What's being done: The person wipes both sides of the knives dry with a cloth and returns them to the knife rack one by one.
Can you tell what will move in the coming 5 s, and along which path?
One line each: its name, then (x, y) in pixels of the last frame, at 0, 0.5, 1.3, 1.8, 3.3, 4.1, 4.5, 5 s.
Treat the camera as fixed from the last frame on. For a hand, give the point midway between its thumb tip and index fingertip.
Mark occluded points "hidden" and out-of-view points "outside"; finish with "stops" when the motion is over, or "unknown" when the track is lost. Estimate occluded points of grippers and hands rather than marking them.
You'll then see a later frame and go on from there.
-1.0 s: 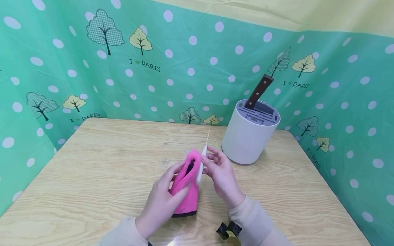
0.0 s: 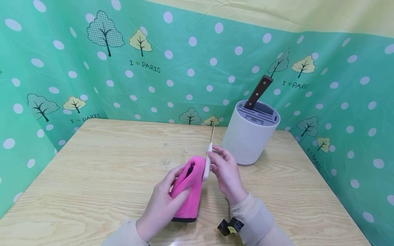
pink cloth with black trim: (190, 189) (187, 185) (183, 178) (182, 177) (183, 172) stops
small white-handled knife: (210, 151) (208, 152) (203, 157) (203, 159) (196, 168) stops
left hand: (186, 179) (182, 173) (176, 167) (175, 166) (177, 162) (180, 163) (181, 164) (183, 166)
right hand: (208, 150) (207, 153) (203, 157) (200, 159) (192, 164) stops

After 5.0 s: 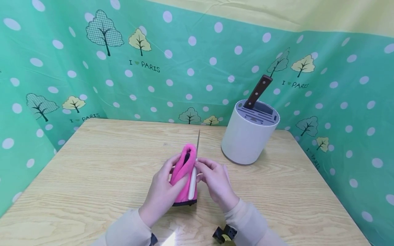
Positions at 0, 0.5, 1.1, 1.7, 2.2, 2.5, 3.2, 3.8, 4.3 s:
pink cloth with black trim: (183, 174) (186, 178) (190, 186) (190, 188) (189, 185) (188, 184) (188, 183) (193, 191) (193, 189)
small white-handled knife: (196, 165) (199, 162) (205, 159) (205, 159) (202, 165) (201, 167) (201, 167) (208, 159) (215, 150)
left hand: (182, 166) (186, 170) (189, 178) (189, 179) (188, 175) (187, 173) (187, 173) (192, 181) (187, 178)
right hand: (192, 162) (197, 159) (202, 154) (202, 154) (199, 159) (198, 161) (198, 162) (205, 155) (212, 150)

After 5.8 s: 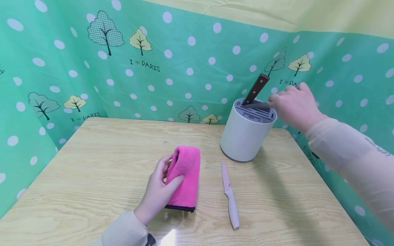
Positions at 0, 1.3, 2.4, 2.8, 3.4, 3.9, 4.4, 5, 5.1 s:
pink cloth with black trim: (186, 178) (185, 180) (184, 181) (181, 178) (176, 177) (171, 175) (167, 174) stops
small white-handled knife: (267, 105) (256, 98) (258, 97) (258, 97) (253, 102) stops
left hand: (177, 167) (177, 170) (177, 170) (173, 168) (168, 167) (162, 165) (157, 164) stops
right hand: (269, 107) (249, 110) (245, 102) (237, 106) (227, 128) (224, 159) (227, 190) (231, 205) (232, 204)

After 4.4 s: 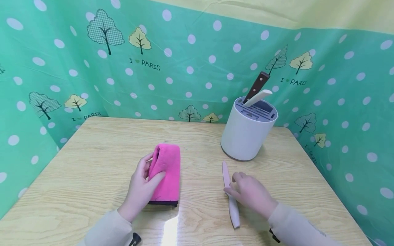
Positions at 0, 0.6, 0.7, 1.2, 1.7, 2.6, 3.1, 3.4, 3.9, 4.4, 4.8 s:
pink cloth with black trim: (167, 174) (166, 173) (166, 173) (169, 173) (174, 174) (186, 154) (189, 154) (190, 156) (188, 157) (186, 156) (184, 154)
pale pink knife: (230, 193) (231, 192) (232, 191) (232, 185) (225, 175) (214, 178) (211, 179) (212, 179) (211, 177) (209, 177) (207, 176)
left hand: (157, 163) (157, 163) (157, 163) (161, 165) (169, 166) (178, 159) (191, 166) (193, 171) (190, 174) (189, 169) (186, 166)
right hand: (227, 189) (232, 204) (233, 203) (232, 195) (226, 184) (217, 185) (210, 184) stops

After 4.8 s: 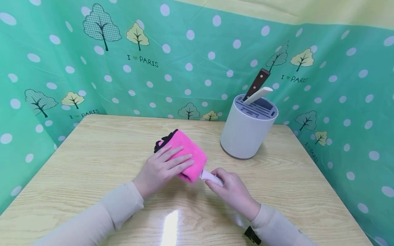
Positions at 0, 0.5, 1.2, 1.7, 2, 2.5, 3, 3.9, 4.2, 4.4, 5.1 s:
pink cloth with black trim: (183, 152) (175, 149) (167, 148) (175, 152) (179, 154) (182, 157) (179, 156) (168, 153) (164, 151) stops
left hand: (184, 165) (177, 162) (169, 157) (177, 162) (181, 165) (185, 170) (180, 167) (169, 163) (166, 162) stops

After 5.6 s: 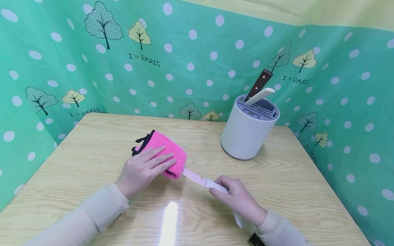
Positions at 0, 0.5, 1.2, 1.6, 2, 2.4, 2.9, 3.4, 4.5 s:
pink cloth with black trim: (163, 152) (162, 150) (165, 152) (170, 155) (174, 157) (178, 160) (182, 163) (177, 161) (174, 151)
left hand: (166, 163) (165, 159) (168, 160) (172, 164) (176, 167) (180, 171) (183, 176) (177, 172) (159, 154)

